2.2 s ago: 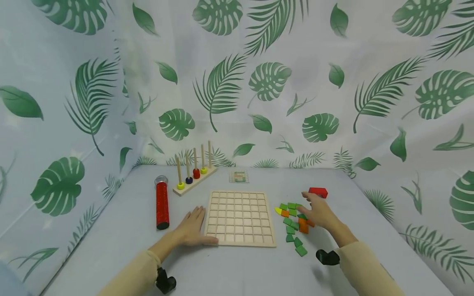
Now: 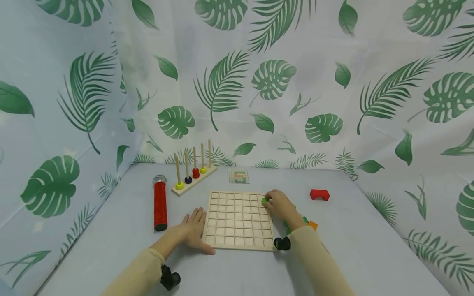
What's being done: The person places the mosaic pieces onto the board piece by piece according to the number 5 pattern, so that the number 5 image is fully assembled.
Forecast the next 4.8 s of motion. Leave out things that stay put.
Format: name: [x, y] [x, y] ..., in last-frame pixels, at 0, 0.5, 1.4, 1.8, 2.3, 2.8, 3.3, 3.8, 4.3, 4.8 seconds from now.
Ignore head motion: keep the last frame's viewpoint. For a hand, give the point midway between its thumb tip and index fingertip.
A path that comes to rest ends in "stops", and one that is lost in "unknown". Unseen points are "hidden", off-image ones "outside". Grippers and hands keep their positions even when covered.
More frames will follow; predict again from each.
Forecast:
light green square tile: [264, 201] [253, 201] stops
light green square tile: [293, 207] [293, 207] [293, 207] [293, 207] [293, 207] [293, 207] [292, 207] [283, 201] [260, 198] [245, 201]
right hand: [272, 201] [260, 201] [261, 202] [269, 198] [297, 202] [305, 208] [301, 207] [292, 201] [269, 198] [254, 200]

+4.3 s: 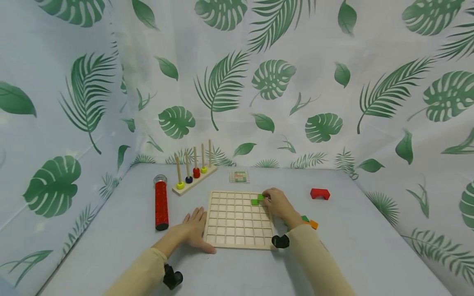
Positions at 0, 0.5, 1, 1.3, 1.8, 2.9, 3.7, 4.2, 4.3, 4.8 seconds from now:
light green square tile: [261, 197] [246, 200] stops
light green square tile: [285, 208] [285, 208] [285, 208] [285, 208] [285, 208] [285, 208] [283, 207] [284, 206] [284, 205] [272, 198]
right hand: [270, 198] [255, 199] [255, 200] [254, 200] [256, 199] [294, 207] [292, 208] [290, 207] [291, 206] [280, 198]

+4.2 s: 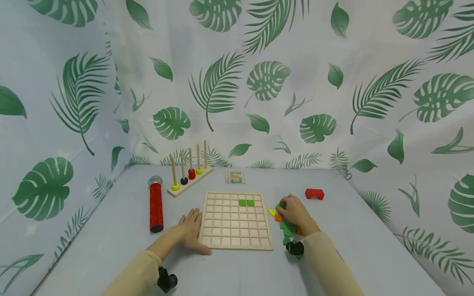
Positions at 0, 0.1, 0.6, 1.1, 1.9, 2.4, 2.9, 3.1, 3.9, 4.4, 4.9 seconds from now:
light green square tile: [279, 206] [279, 205] [268, 198] [244, 198] [234, 201] stops
right hand: [286, 207] [286, 206] [275, 198] [251, 199] [240, 201] [243, 200] [242, 201] [250, 198] [308, 206] [316, 219] [315, 223]

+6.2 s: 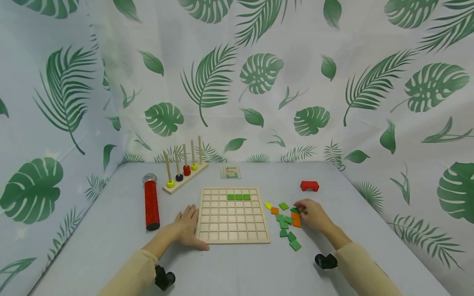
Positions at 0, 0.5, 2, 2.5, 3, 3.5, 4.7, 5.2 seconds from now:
dark green quarter-circle tile: [295, 210] [293, 209] [296, 209] [294, 205] [267, 197] [242, 194] [223, 197] [223, 198]
right hand: [304, 208] [299, 208] [301, 209] [300, 205] [274, 195] [248, 193] [230, 195] [237, 192]

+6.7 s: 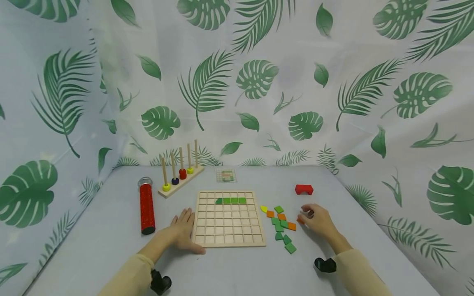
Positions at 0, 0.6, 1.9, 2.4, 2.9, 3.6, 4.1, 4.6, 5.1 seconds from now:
orange square tile: [301, 220] [301, 217] [262, 206] [241, 208] [225, 208] [218, 207] stops
right hand: [307, 211] [309, 216] [270, 204] [249, 205] [234, 205] [227, 205] [233, 204] [254, 204] [280, 207]

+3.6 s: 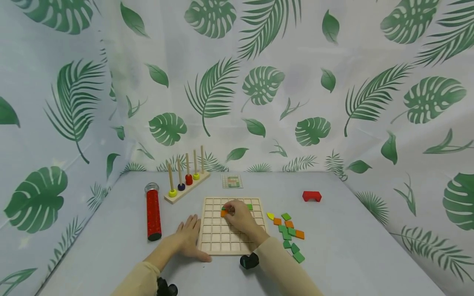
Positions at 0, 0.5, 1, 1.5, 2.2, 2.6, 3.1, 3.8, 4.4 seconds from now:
orange square tile: [300, 234] [300, 234] [300, 234] [299, 234] [298, 234] [298, 233] [298, 223] [263, 218] [235, 220]
right hand: [233, 211] [239, 210] [260, 210] [287, 214] [306, 223] [306, 228] [306, 218] [273, 213] [244, 216]

